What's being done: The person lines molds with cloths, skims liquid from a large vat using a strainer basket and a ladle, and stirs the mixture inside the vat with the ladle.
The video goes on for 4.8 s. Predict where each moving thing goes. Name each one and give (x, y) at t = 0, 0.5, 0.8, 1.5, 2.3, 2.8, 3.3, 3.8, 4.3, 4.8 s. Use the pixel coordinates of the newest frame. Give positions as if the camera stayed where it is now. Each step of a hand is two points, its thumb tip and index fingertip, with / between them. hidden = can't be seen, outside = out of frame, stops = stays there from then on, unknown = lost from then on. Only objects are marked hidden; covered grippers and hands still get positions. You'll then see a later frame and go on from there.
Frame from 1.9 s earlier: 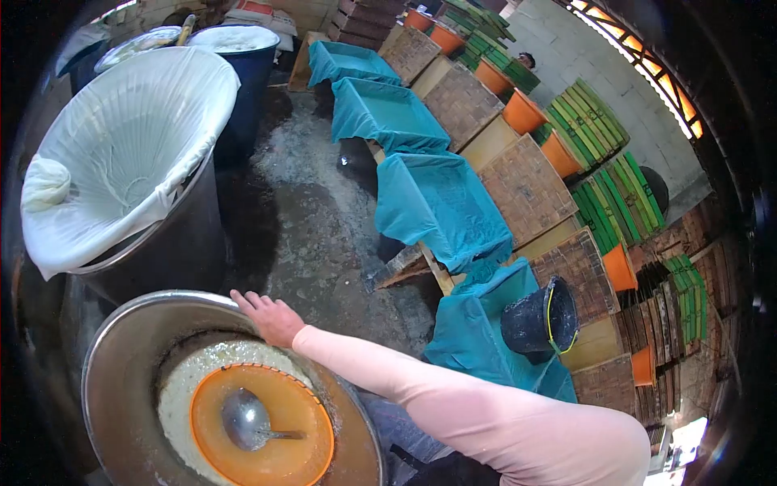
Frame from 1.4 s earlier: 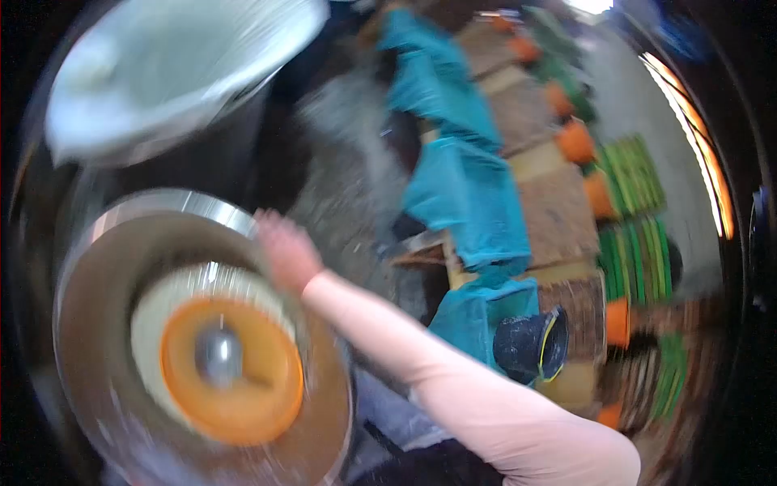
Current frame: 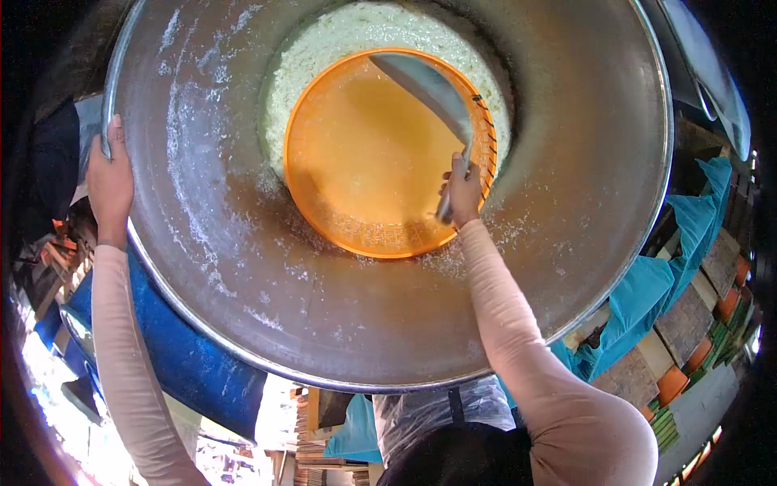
large metal ladle: (431, 102) (406, 88) (365, 129) (700, 408) (394, 108) (412, 156) (688, 305) (419, 101) (371, 148) (686, 399)
left hand: (117, 116)/(101, 132) (116, 120)/(101, 131) (118, 116)/(103, 132) (126, 111)/(118, 123) (119, 117)/(103, 132) (120, 118)/(107, 132) (123, 123)/(112, 132) (122, 122)/(104, 137) (121, 119)/(109, 133) (130, 116)/(122, 128)
right hand: (452, 157)/(452, 161) (430, 138)/(444, 143) (371, 190)/(375, 194) (591, 447)/(587, 442) (412, 164)/(419, 165) (389, 253)/(391, 259) (528, 370)/(523, 378) (420, 162)/(427, 163) (359, 226)/(360, 231) (560, 450)/(551, 445)

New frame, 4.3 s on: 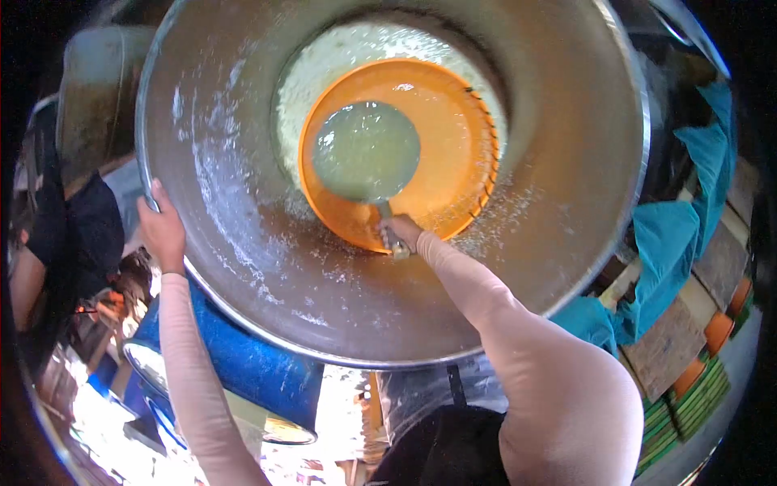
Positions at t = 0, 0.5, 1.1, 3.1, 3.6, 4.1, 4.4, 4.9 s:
large metal ladle: (368, 156) (626, 259) (450, 111) hidden (417, 126) (363, 155) (464, 175) (512, 183)
right hand: (378, 224)/(381, 228) (581, 401)/(573, 396) (440, 164)/(443, 168) unknown

